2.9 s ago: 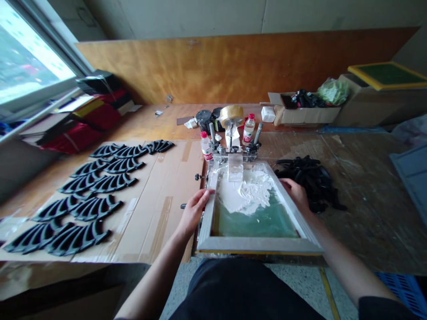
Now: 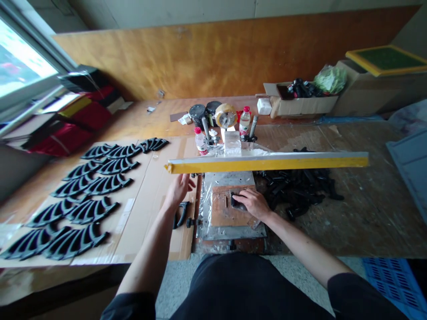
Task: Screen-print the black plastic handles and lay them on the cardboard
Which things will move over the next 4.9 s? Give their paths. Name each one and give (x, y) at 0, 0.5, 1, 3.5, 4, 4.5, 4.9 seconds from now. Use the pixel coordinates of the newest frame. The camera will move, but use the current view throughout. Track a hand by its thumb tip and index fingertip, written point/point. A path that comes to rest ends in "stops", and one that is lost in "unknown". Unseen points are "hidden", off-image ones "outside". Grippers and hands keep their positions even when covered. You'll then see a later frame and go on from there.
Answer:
aluminium screen-printing frame: (257, 160) (244, 201) (241, 200) (256, 160) (242, 200) stops
ink-covered squeegee: (232, 144) (232, 144) (232, 202) (230, 144) (230, 144) (238, 209) (234, 203)
black plastic handle: (238, 199) hidden hidden (163, 220) stops
left hand: (188, 174)/(193, 181) (206, 199)/(208, 193) (213, 206)/(210, 196) (190, 159)/(206, 162) (214, 205)/(209, 195) stops
right hand: (242, 200)/(234, 198) (269, 173)/(266, 170) (240, 201)/(236, 204) (236, 203)/(230, 200) (245, 174)/(245, 160) (244, 205)/(239, 211) (236, 202)/(231, 202)

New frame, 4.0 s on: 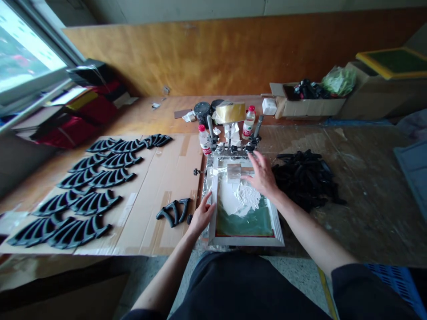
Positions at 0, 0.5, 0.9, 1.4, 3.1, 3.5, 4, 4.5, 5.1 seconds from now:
aluminium screen-printing frame: (244, 199) (243, 199) (243, 199) (258, 174) (250, 196) (244, 198) (244, 198) (246, 200) (265, 159)
ink-covered squeegee: (234, 173) (241, 208) (237, 202) (235, 149) (235, 149) (234, 175) (234, 199) (238, 166) (240, 141)
left hand: (216, 203)/(211, 193) (216, 203)/(212, 194) (215, 203)/(211, 194) (189, 166)/(205, 165) (200, 188)/(210, 188) (214, 205)/(211, 197) (214, 205)/(212, 199) (208, 199)/(210, 193) (231, 199)/(238, 204)
right hand: (248, 173)/(249, 160) (246, 205)/(240, 210) (238, 201)/(233, 201) (271, 168)/(271, 170) unknown

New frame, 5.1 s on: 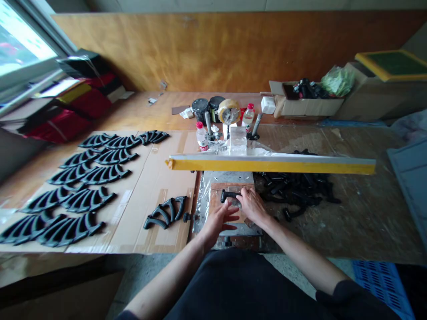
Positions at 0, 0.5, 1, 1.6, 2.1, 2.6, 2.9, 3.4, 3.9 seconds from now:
aluminium screen-printing frame: (260, 161) (260, 161) (260, 161) (260, 161) (260, 161) (260, 161) (260, 161) (260, 161) (248, 189)
black plastic handle: (181, 207) (181, 207) (181, 207) (174, 206) (160, 164) (158, 150) stops
black plastic handle: (171, 209) (171, 209) (171, 209) (164, 207) (151, 163) (152, 149) stops
black plastic handle: (163, 214) (163, 214) (163, 214) (154, 210) (144, 162) (147, 148) stops
black plastic handle: (155, 222) (155, 222) (155, 222) (144, 217) (134, 162) (139, 148) (139, 152) stops
black plastic handle: (230, 195) (145, 240) (151, 226) (143, 228) (130, 168) (134, 151) stops
left hand: (228, 197)/(235, 202) (154, 227)/(163, 231) (161, 223)/(154, 227) (178, 218)/(170, 212) (157, 176)/(154, 168) (154, 157)/(151, 152) (155, 159)/(146, 153) (174, 174)/(174, 174) (196, 170)/(208, 172)
right hand: (236, 200)/(237, 201) (271, 191)/(265, 192) (236, 199)/(228, 198) (171, 219)/(180, 217) (168, 227)/(171, 208) (180, 215)/(172, 212) (166, 223)/(170, 207) (219, 211)/(216, 195) (280, 168)/(275, 166)

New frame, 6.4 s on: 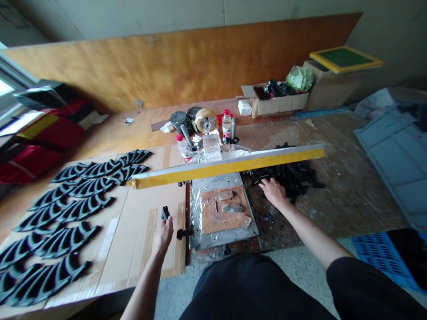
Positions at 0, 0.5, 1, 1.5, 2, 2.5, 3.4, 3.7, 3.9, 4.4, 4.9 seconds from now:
aluminium screen-printing frame: (227, 164) (227, 164) (230, 204) (230, 201) (230, 201) (233, 198) (237, 160) (237, 160) (237, 160) (236, 200) (232, 201)
ink-covered squeegee: (211, 148) (211, 148) (211, 148) (218, 190) (220, 212) (212, 147) (212, 147) (212, 147) (212, 147) (212, 147) (219, 193)
black plastic handle: hidden (229, 201) hidden hidden hidden hidden (150, 230) (154, 230) (151, 237) stops
black plastic handle: hidden hidden hidden hidden hidden hidden hidden (259, 188) (232, 199) hidden hidden
right hand: (259, 185)/(262, 184) (240, 200)/(230, 196) (248, 189)/(247, 184) (221, 193)/(219, 193) (229, 210)/(226, 213) (242, 159)/(240, 154) (267, 198)/(258, 194) (254, 191)/(255, 188) (235, 197)/(241, 196) unknown

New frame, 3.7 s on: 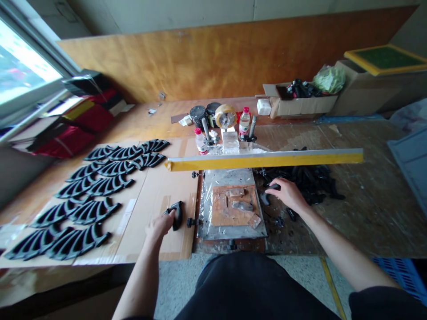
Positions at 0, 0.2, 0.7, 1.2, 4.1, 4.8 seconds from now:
aluminium screen-printing frame: (255, 157) (255, 157) (248, 198) (242, 198) (245, 200) (241, 198)
ink-covered squeegee: (230, 143) (230, 143) (230, 143) (231, 189) (232, 167) (238, 211)
black plastic handle: (273, 188) (244, 197) hidden hidden (160, 225) (160, 225)
left hand: (181, 202)/(177, 212) (184, 181)/(188, 187) (200, 194)/(208, 191) (214, 208)/(211, 198) (203, 200)/(208, 196) (214, 209)/(210, 202)
right hand: (267, 192)/(267, 188) (247, 195)/(253, 194) unknown

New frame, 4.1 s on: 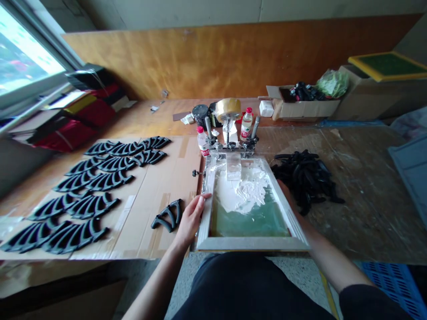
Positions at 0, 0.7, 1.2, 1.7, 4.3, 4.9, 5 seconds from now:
aluminium screen-printing frame: (246, 200) (241, 198) (242, 199) (257, 171) (247, 199) (241, 200) (241, 200)
ink-covered squeegee: (234, 167) (239, 211) (238, 200) (231, 150) (231, 150) (230, 199) (235, 211)
left hand: (204, 199)/(209, 195) (213, 208)/(210, 201) (213, 208)/(210, 200) (188, 168)/(202, 165) (200, 192)/(208, 191) (213, 205)/(211, 198) (213, 205)/(210, 198)
right hand: (265, 181)/(264, 180) (243, 208)/(242, 213) (235, 203)/(232, 202) (263, 173)/(265, 176) unknown

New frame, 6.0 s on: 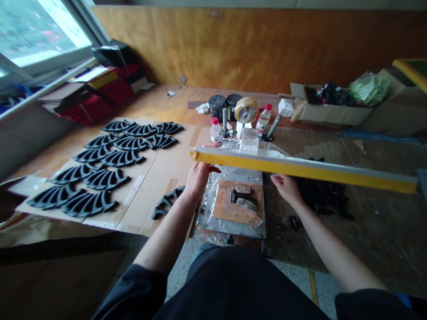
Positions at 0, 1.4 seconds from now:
aluminium screen-printing frame: (280, 163) (244, 142)
black plastic handle: (243, 196) (155, 196)
left hand: (204, 147)/(216, 147) (154, 192)/(152, 202)
right hand: (271, 176)/(273, 179) (173, 208)/(174, 198)

